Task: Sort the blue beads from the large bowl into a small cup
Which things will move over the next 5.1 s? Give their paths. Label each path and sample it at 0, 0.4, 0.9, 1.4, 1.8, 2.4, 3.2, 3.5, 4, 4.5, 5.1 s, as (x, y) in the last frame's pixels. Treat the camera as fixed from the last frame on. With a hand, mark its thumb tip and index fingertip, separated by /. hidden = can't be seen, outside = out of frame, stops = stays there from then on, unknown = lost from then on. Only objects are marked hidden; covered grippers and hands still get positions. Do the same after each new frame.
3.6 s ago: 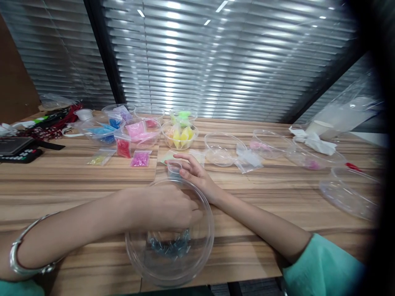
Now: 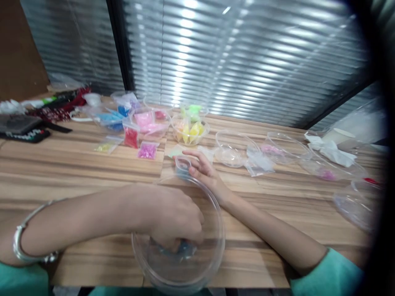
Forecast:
large clear plastic bowl: (178, 235) (176, 226) (179, 225) stops
left hand: (177, 232)/(176, 241) (184, 229)/(184, 229) (158, 146)/(157, 142) (171, 150)/(172, 146) (172, 152)/(175, 151) (173, 152)/(177, 150) (173, 153)/(176, 151) (172, 152)/(176, 152) (173, 156)/(176, 154) stops

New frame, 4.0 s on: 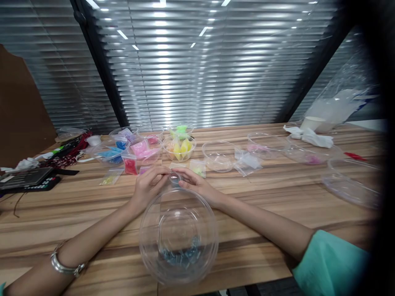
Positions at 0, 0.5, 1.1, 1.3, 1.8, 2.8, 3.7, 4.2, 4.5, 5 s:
left hand: (169, 176)/(170, 173) (168, 176)/(171, 172) (170, 176)/(173, 172) (170, 176)/(173, 172) (170, 175)/(173, 174) (170, 176)/(174, 176) (170, 176)/(174, 175) (170, 177)/(174, 175) (169, 176)/(174, 172) (177, 181)/(176, 168)

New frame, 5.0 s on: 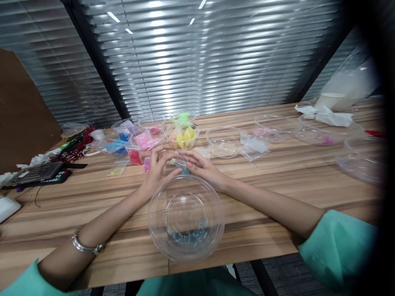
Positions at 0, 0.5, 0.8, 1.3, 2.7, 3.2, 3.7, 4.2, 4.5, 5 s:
small clear zip bag of blue beads: (183, 167) (182, 167) (181, 167) (183, 170) (177, 166) (178, 166) (179, 165) (175, 166) (172, 168) (174, 171)
large clear plastic bowl: (186, 218) (186, 218) (186, 218) (186, 218) (189, 226) (199, 216) (199, 215) (196, 214) stops
left hand: (181, 170)/(179, 156) (185, 179)/(176, 153) (184, 177)/(176, 150) (183, 177)/(188, 165) (184, 176)/(181, 167) (182, 176)/(184, 159) (181, 174)/(185, 157) (180, 172)/(183, 158) (182, 174)/(185, 164) (183, 184)/(187, 170)
right hand: (187, 165)/(180, 152) (189, 162)/(179, 154) (192, 157)/(184, 157) (193, 158)/(189, 164) (176, 228)/(164, 232) (183, 210)/(183, 218) (182, 208)/(182, 219) (175, 213)/(177, 224) (177, 214)/(172, 221) unknown

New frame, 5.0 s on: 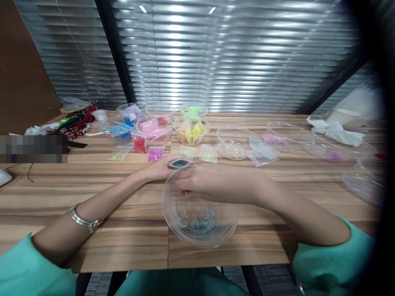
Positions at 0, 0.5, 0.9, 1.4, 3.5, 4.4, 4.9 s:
left hand: (188, 179)/(193, 165) (188, 175)/(188, 172) (190, 172)/(193, 160) (190, 169)/(192, 155) (191, 167)/(193, 165) stops

